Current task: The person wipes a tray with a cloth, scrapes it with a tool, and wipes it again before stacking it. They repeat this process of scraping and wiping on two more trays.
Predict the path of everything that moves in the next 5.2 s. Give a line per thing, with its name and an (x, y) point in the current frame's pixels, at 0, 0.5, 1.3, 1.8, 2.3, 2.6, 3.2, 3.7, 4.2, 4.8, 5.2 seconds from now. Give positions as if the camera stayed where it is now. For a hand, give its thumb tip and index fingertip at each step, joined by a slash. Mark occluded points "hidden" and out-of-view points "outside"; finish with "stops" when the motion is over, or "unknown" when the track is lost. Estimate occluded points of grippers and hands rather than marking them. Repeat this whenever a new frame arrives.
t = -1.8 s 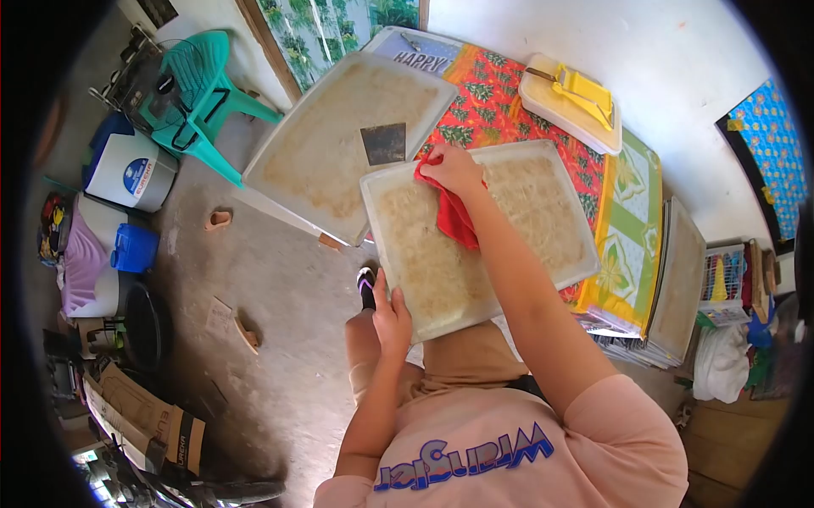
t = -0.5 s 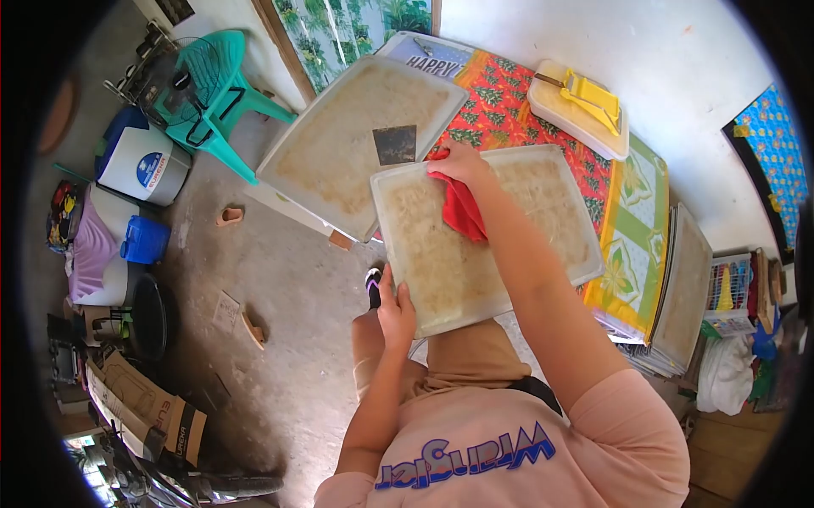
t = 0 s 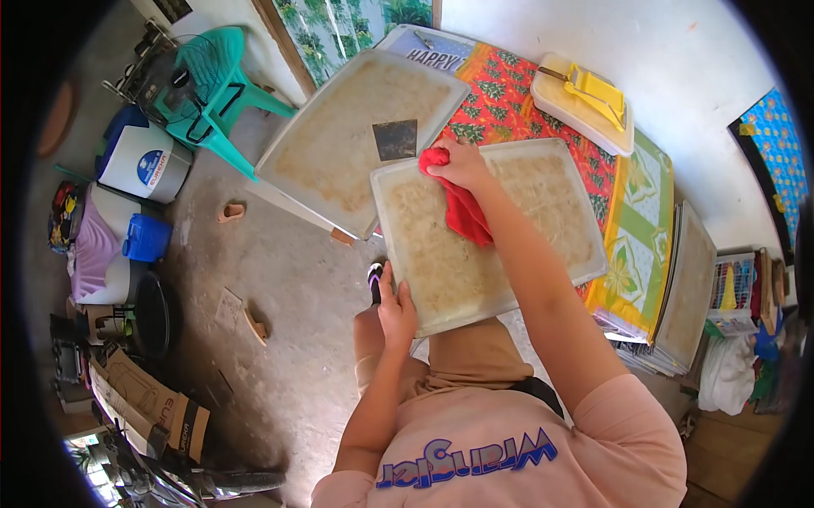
red cloth: (460, 203) (457, 199) (462, 202) (432, 203) (415, 224) (406, 213) (558, 182) (566, 271) (466, 317) (611, 320) (542, 286)
left hand: (403, 284)/(385, 265) (404, 284)/(386, 265) (404, 284)/(387, 265) (404, 281)/(386, 262) (404, 284)/(386, 265) (403, 284)/(387, 266) (400, 285)/(387, 269) (398, 281)/(388, 266) (368, 283)/(382, 267) (388, 310)/(358, 284) (449, 346)/(477, 321)
right hand: (429, 173)/(435, 148) (430, 164)/(441, 144) (431, 168)/(435, 145) (396, 199)/(405, 167) (381, 218)/(380, 172) (368, 198)/(373, 172) (538, 147)/(547, 134) (545, 237)/(564, 219) (421, 350)/(403, 324) (634, 292)/(634, 285) (514, 293)/(522, 260)

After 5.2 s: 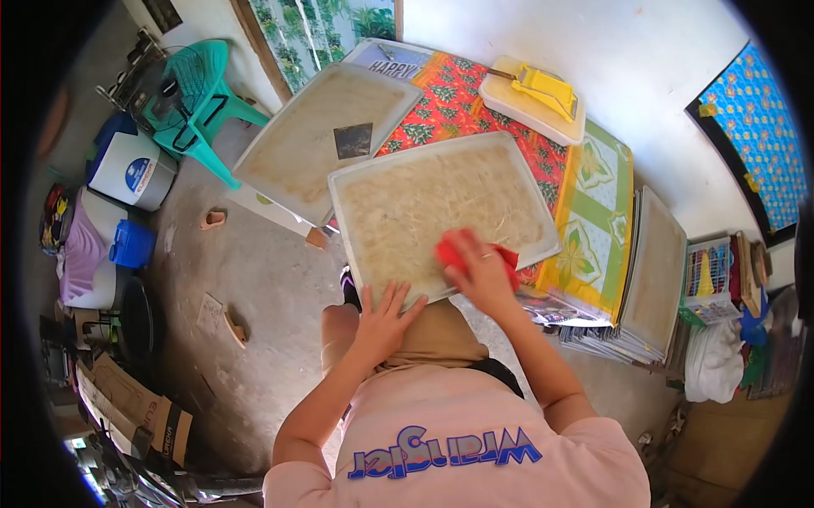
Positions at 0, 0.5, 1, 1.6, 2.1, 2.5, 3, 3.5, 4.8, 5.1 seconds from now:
metal baking tray: (440, 213) (459, 208) (444, 142) (422, 120) (439, 128) (439, 140) (442, 143) (442, 144) (458, 152) (436, 140)
red cloth: (478, 259) (567, 269) (567, 148) (378, 177) (365, 214) (381, 255) (437, 246) (524, 172) (542, 168) (505, 190)
left hand: (398, 323)/(422, 297) (418, 303)/(450, 278) (374, 131)/(401, 102) (342, 96)/(345, 72) (369, 104)/(380, 88) (376, 100)/(387, 90) (372, 101)/(385, 89) (363, 98)/(367, 76) (373, 124)/(362, 120) (329, 125)/(320, 129)
right hand: (453, 267)/(457, 235) (604, 242)/(615, 233) (606, 133)/(612, 138) (315, 221)/(305, 191) (332, 230)/(315, 207) (378, 272)/(364, 253) (454, 218)/(449, 205) (523, 155)/(543, 127) (588, 143)/(596, 129) (535, 167)/(539, 157)

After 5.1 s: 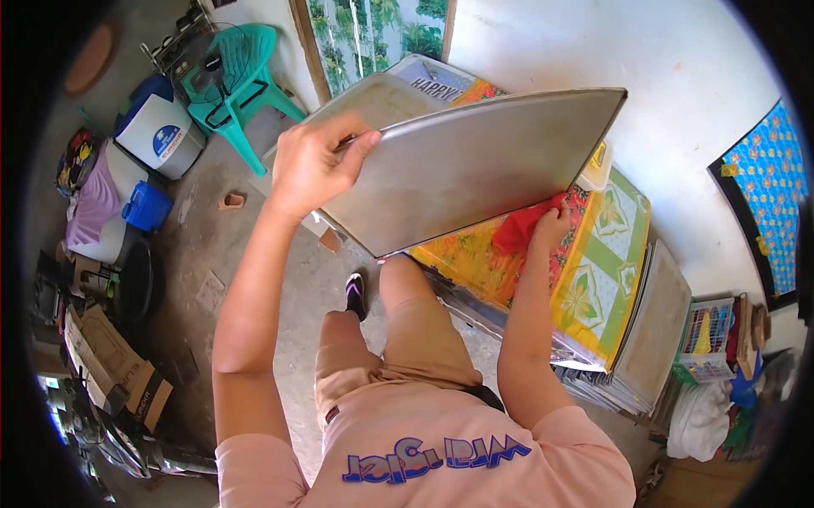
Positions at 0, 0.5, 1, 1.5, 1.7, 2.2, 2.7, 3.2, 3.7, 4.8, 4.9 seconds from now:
metal baking tray: (468, 168) (440, 159) (451, 175) (455, 179) (481, 248) (454, 275) (464, 276) (463, 278) (463, 285) (253, 240) (256, 241)
red cloth: (524, 226) (459, 226) (339, 251) (509, 282) (597, 288) (510, 295) (417, 248) (550, 241) (570, 276) (552, 256) (552, 256)
left hand: (374, 136)/(365, 138) (356, 127)/(344, 131) (377, 126)/(378, 113) (404, 134)/(418, 118) (432, 309)/(457, 279) (418, 362)/(429, 350) (373, 314)/(366, 300) (392, 302)/(396, 299) (364, 302)/(378, 304) (185, 323)/(198, 311) (189, 324)/(201, 313)
right hand: (556, 207)/(562, 198) (455, 227)/(462, 227) (334, 210)/(316, 176) (542, 269)/(544, 246) (635, 286)/(647, 266) (530, 273)/(532, 252) (399, 261)/(393, 240) (540, 220)/(551, 208) (574, 257)/(582, 244) (375, 185)/(382, 155) (384, 185)/(387, 158)

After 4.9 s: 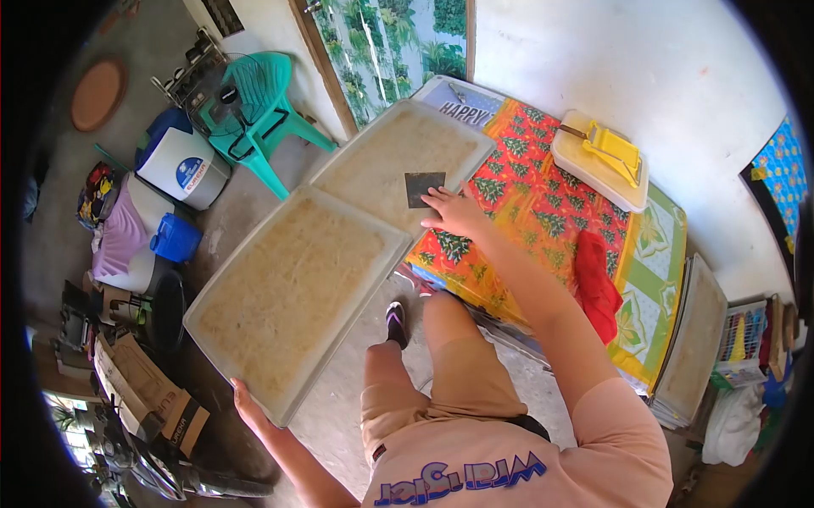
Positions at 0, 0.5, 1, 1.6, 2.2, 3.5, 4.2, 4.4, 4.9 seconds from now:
metal baking tray: (298, 297) (302, 291) (315, 278) (386, 194) (402, 176) stops
dark square scraper: (425, 189) (423, 189) (444, 179) (556, 247) (552, 241) stops
left hand: (233, 378)/(244, 365) (239, 374)/(253, 365) (249, 360)/(257, 357) (344, 256)/(346, 250) (393, 287)/(368, 273) (536, 333)/(544, 303) (653, 368)/(649, 360) (667, 379)/(658, 373) (675, 376)/(656, 363)
right hand: (425, 225)/(426, 195) (428, 212)/(434, 166) (448, 170)/(457, 166) (574, 247)/(575, 251) (569, 250)/(571, 247) (563, 284)/(530, 274) (700, 379)/(706, 397) (693, 389)/(699, 400) (689, 396)/(688, 408)

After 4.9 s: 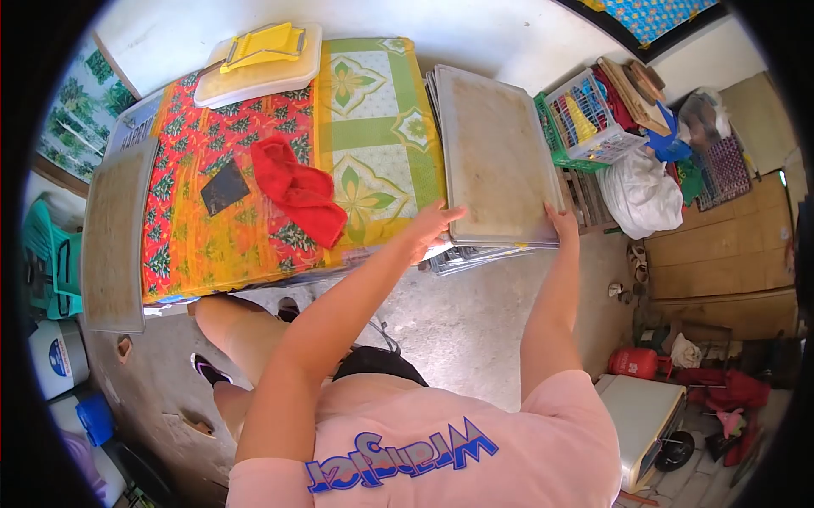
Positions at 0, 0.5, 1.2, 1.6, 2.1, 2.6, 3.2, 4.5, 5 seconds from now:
metal baking tray: (497, 159) (493, 172) (489, 158) (493, 141) (475, 146) (475, 152) (475, 152) (469, 163) (458, 164)
small yellow scrap: hidden hidden (509, 241) (509, 241) (509, 241) (502, 238) (471, 254) hidden hidden
left hand: (466, 207)/(442, 204) (453, 218)/(425, 195) (419, 181)/(413, 163) (429, 129)/(426, 127) (397, 159)/(402, 151) (396, 174)/(404, 161) (392, 174)/(400, 167) (378, 198)/(386, 177) (511, 228)/(499, 217)
right hand: (544, 204)/(557, 214) (542, 223)/(545, 235) (563, 213)/(560, 219) (575, 189)/(568, 205) (573, 197)/(554, 210) (517, 238)/(502, 231) (479, 251)/(469, 249) (510, 236)/(505, 245) (499, 179)/(493, 177)

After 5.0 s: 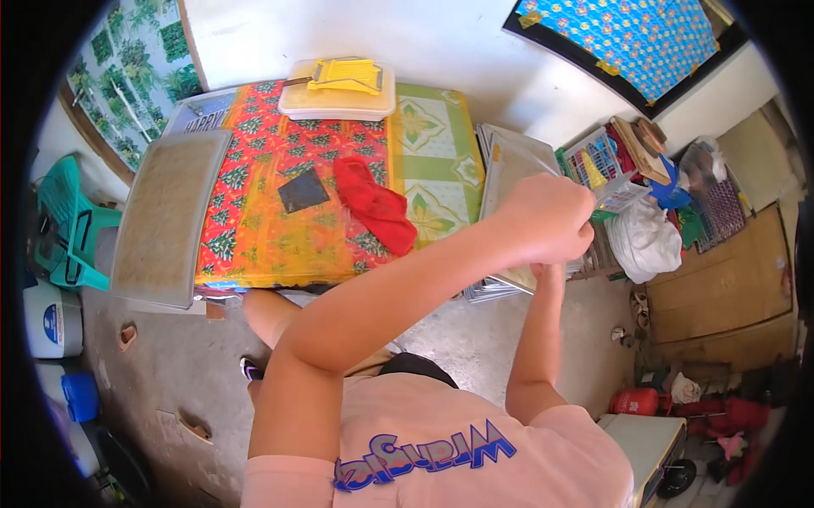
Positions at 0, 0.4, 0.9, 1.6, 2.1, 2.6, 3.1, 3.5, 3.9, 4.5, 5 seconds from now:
dark square scraper: (303, 190) (303, 190) (303, 190) hidden hidden (290, 182) (294, 177) (301, 156) (418, 100) (374, 244) (409, 224)
metal baking tray: (521, 197) (553, 201) (522, 164) (310, 179) (301, 240) (303, 266) (303, 265) (306, 262) (320, 239) (321, 200) (319, 195)
left hand: (575, 224)/(567, 219) (542, 191)/(539, 179) (466, 145)/(454, 114) (223, 271)/(230, 261) (243, 313)/(238, 305) (264, 345)/(258, 338) (262, 343)/(258, 335) (259, 341)/(257, 334) (232, 302)/(237, 293) (219, 247)/(228, 246) (207, 235)/(215, 236)
right hand: (541, 213)/(533, 213) (579, 208)/(626, 210) (580, 159)/(606, 153) (328, 87)/(359, 61) (285, 171)/(302, 153) (305, 185)/(302, 166) (306, 183)/(311, 163) (301, 146)/(310, 144) (446, 93)/(445, 96) (386, 227)/(389, 218) (422, 209)/(419, 210)

